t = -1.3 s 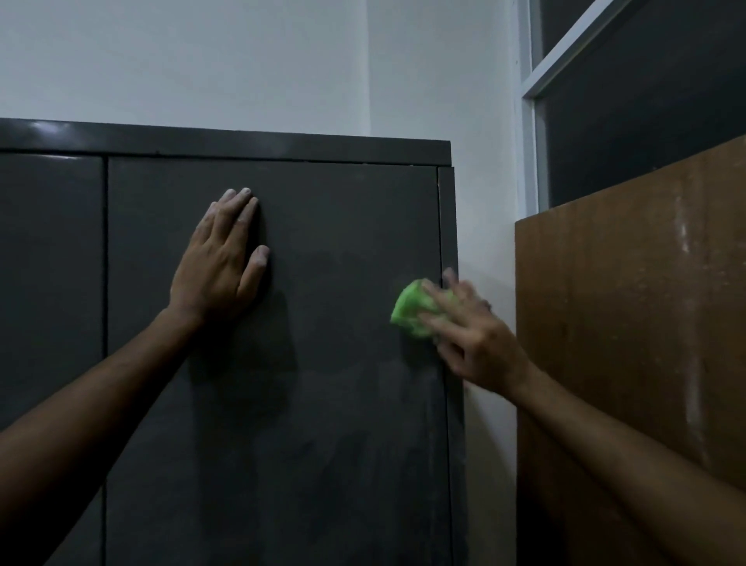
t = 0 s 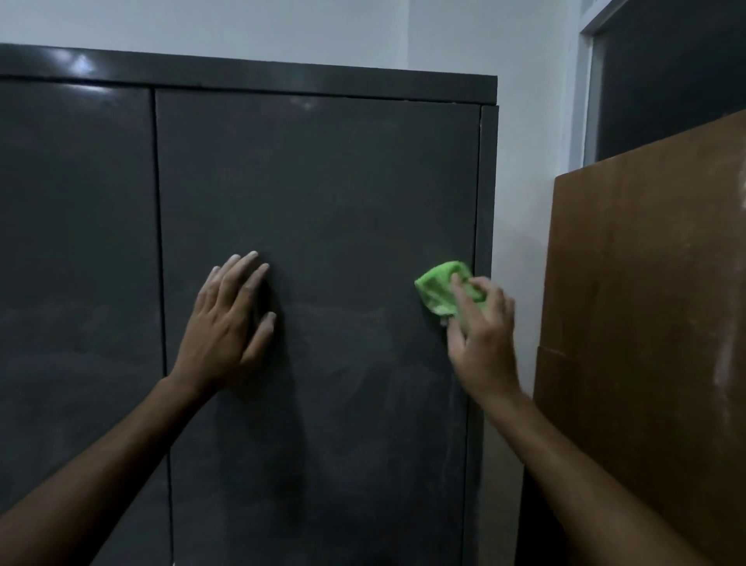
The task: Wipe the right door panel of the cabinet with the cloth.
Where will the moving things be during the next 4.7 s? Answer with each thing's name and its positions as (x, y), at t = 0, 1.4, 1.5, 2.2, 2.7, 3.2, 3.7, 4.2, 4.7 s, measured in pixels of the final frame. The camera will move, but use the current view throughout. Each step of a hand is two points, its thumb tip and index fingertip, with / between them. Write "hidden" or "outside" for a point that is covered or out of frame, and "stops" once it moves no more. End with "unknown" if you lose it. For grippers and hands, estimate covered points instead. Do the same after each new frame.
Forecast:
green microfiber cloth with black trim: (446, 288) (358, 331) (367, 283) (287, 305) (269, 209) (213, 335) (183, 321) (161, 370) (187, 349)
left hand: (273, 311)/(263, 263) (184, 330)/(181, 278) (177, 327)/(174, 275) (179, 330)/(176, 276) (178, 328)/(164, 271) (174, 329)/(154, 268) (152, 329)/(145, 274) (73, 368)/(54, 315) (42, 392)/(12, 336)
right hand: (454, 323)/(456, 276) (371, 354)/(364, 310) (368, 312)/(383, 272) (298, 328)/(297, 290) (281, 235)/(283, 192) (244, 348)/(212, 317) (217, 340)/(187, 303) (193, 390)/(159, 357) (209, 370)/(188, 332)

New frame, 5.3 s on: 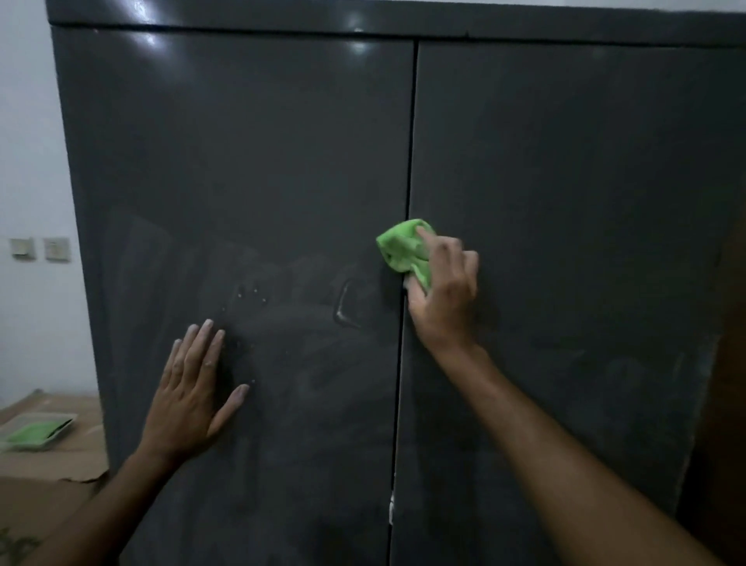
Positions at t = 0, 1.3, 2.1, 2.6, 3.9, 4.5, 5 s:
green microfiber cloth with black trim: (407, 249) (258, 258) (212, 225) (118, 295) (136, 258) (121, 303) (110, 400)
left hand: (245, 381)/(215, 330) (212, 390)/(191, 334) (213, 392)/(193, 336) (213, 388)/(196, 337) (192, 410)/(177, 357) (154, 409)/(102, 362) (154, 420)/(106, 362)
right hand: (416, 279)/(420, 233) (274, 292)/(261, 252) (223, 257)/(222, 216) (146, 311)/(119, 284) (160, 283)/(143, 247) (148, 326)/(129, 293) (132, 414)/(107, 396)

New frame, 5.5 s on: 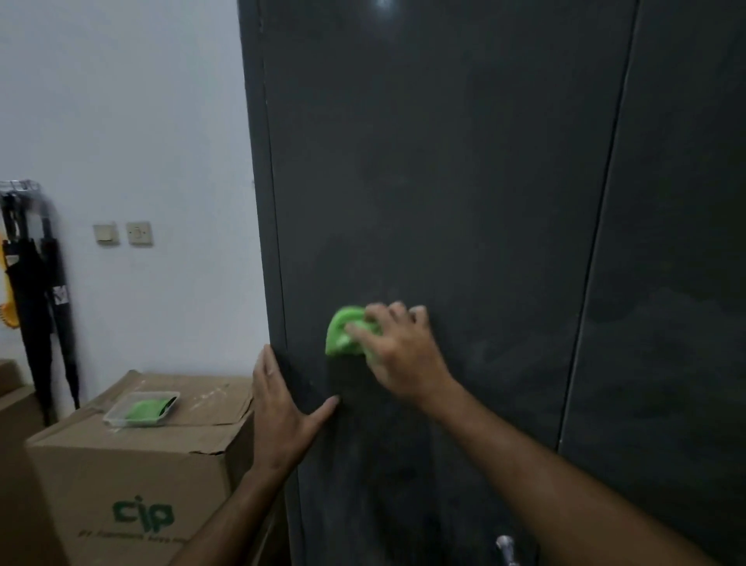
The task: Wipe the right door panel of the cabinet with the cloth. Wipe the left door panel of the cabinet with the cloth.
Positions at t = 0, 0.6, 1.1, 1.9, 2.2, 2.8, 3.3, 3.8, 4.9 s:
green microfiber cloth with black trim: (350, 331) (379, 345) (400, 389) (444, 398) (456, 421) (463, 426) (453, 406) (438, 408) (432, 343)
left hand: (339, 398)/(269, 346) (341, 397)/(325, 341) (341, 397)/(325, 342) (405, 398)/(424, 389) (427, 395)/(441, 405) (431, 426)/(436, 342) (436, 417)/(421, 390) (423, 415)/(421, 396) (366, 349)/(355, 301)
right hand: (370, 348)/(351, 324) (401, 363)/(381, 340) (416, 400)/(393, 388) (462, 383)/(443, 384) (482, 386)/(465, 387) (490, 405)/(473, 383) (464, 414)/(484, 375) (430, 426)/(436, 386) (448, 350)/(440, 344)

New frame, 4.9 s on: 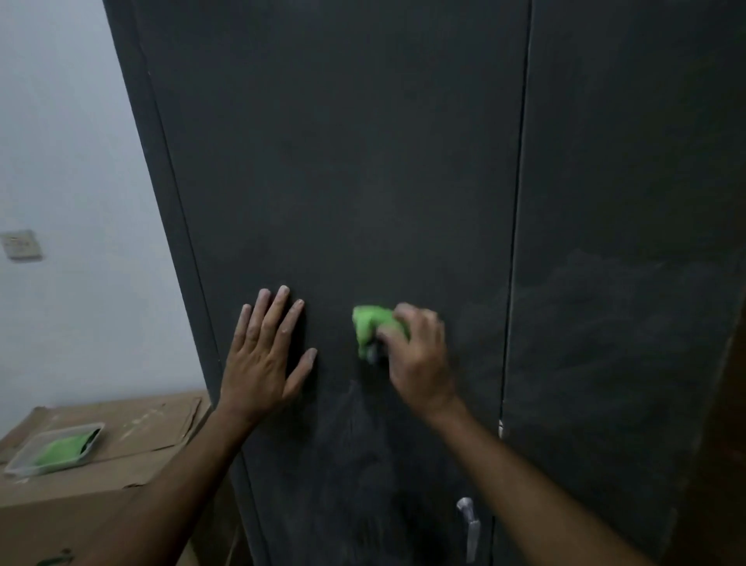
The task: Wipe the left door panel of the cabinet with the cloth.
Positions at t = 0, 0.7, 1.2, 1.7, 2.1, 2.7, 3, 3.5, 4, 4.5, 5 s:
green microfiber cloth with black trim: (377, 329) (504, 261) (528, 262) (534, 321) (563, 323) (668, 262) (649, 321) (712, 276) outside outside (659, 228)
left hand: (310, 344)/(291, 296) (383, 344)/(376, 296) (399, 336)/(386, 287) (506, 334)/(496, 284) (529, 334)/(512, 286) (539, 333)/(523, 286) stops
right hand: (393, 333)/(385, 329) (507, 283)/(517, 271) (537, 286)/(537, 269) (552, 326)/(541, 316) (578, 324)/(567, 322) (686, 278)/(675, 265) (668, 328)/(656, 318) (722, 296)/(719, 282) outside outside (663, 257)/(658, 228)

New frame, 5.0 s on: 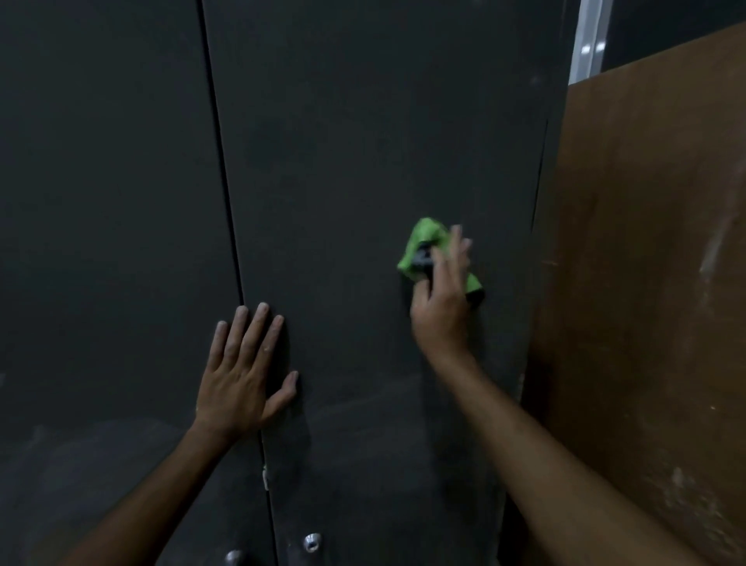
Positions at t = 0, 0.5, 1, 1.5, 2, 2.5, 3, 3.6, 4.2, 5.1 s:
green microfiber cloth with black trim: (429, 252) (413, 235) (493, 305) (503, 340) (478, 377) (466, 382) (450, 353) (312, 412) (313, 366) (227, 360)
left hand: (294, 365)/(271, 311) (295, 364)/(274, 312) (289, 365)/(272, 313) (289, 364)/(272, 313) (289, 364)/(272, 313) (290, 364)/(272, 313) (290, 363)/(272, 314) (268, 364)/(269, 317) (187, 400)/(190, 351) (13, 425)/outside
right hand: (433, 284)/(428, 252) (416, 268)/(413, 242) (489, 336)/(499, 310) (485, 362)/(504, 345) (462, 387)/(492, 372) (453, 385)/(477, 369) (454, 385)/(459, 355) (328, 424)/(313, 415) (327, 371)/(316, 362) (213, 384)/(229, 361)

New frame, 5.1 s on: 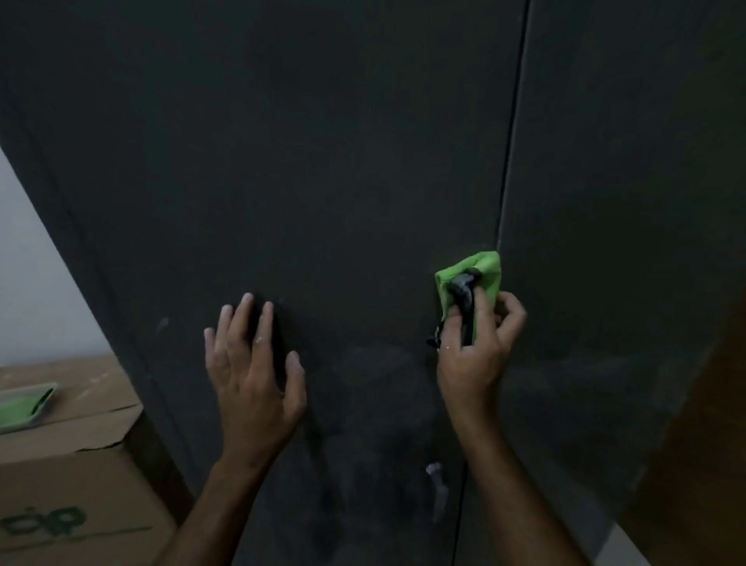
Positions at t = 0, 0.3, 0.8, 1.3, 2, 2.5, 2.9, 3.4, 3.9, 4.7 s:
green microfiber cloth with black trim: (467, 289) (450, 328) (430, 327) (380, 312) (324, 359) (286, 327) (195, 356) (119, 317) (141, 331) (244, 329)
left hand: (289, 351)/(261, 307) (238, 364)/(211, 321) (223, 367)/(199, 325) (227, 367)/(201, 323) (194, 376)/(181, 323) (129, 372)/(105, 322) (71, 376)/(80, 318) (55, 375)/(76, 317) (70, 386)/(106, 325) (172, 371)/(122, 328)
right hand: (455, 313)/(470, 290) (437, 348)/(458, 328) (415, 351)/(435, 330) (379, 345)/(380, 318) (338, 370)/(323, 355) (300, 350)/(287, 326) (209, 368)/(195, 356) (140, 325)/(128, 308) (149, 352)/(140, 331) (266, 350)/(251, 332)

